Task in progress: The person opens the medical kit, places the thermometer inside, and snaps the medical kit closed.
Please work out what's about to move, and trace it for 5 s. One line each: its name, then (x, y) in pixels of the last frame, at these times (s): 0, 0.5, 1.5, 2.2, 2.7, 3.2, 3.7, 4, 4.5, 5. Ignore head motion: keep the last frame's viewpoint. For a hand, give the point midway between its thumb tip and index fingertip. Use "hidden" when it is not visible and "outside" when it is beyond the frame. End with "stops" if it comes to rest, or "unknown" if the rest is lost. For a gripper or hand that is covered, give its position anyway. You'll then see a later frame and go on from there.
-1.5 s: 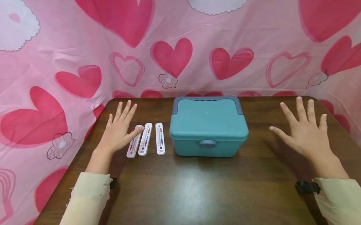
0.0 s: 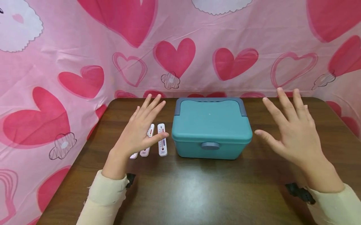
left hand: (166, 119) (176, 123) (189, 127) (187, 128) stops
right hand: (264, 117) (250, 119) (224, 141) (216, 149) (214, 150) (213, 148) (213, 146) (214, 145) (214, 148) (215, 149)

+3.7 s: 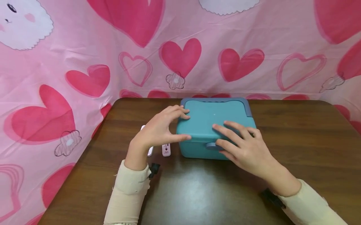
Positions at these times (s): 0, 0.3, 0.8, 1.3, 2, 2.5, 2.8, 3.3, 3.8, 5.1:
right hand: (218, 146) (219, 146) (219, 149) (220, 150) (220, 151) (221, 154) (222, 154) (220, 156) (219, 159) (225, 154)

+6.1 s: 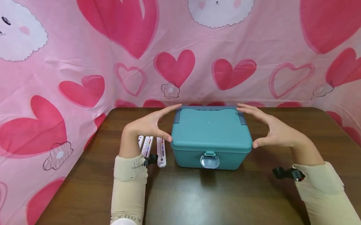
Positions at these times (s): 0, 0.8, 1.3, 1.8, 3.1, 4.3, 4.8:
left hand: (177, 123) (175, 124) (176, 123) (175, 121) (173, 109) stops
right hand: (247, 128) (244, 130) (244, 128) (243, 125) (247, 111) (245, 106) (247, 105)

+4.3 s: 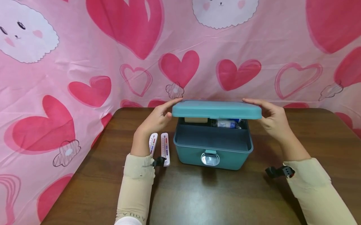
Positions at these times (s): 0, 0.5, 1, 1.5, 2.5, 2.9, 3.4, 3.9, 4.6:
teal medical kit: (214, 133) (214, 134) (215, 132) (214, 132) (215, 127) (214, 126) stops
left hand: (179, 106) (180, 107) (179, 106) (180, 106) (181, 100) stops
right hand: (249, 106) (251, 106) (253, 105) (254, 106) (251, 101) (250, 99) (249, 98) (248, 97) (246, 96)

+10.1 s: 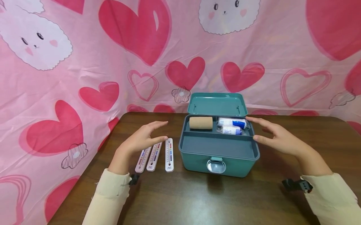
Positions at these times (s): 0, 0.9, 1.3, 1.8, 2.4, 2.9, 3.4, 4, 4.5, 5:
left hand: (167, 132) (169, 149) (169, 160) (171, 167) (172, 167) (176, 169) (177, 170) (177, 172) (178, 170) (176, 165)

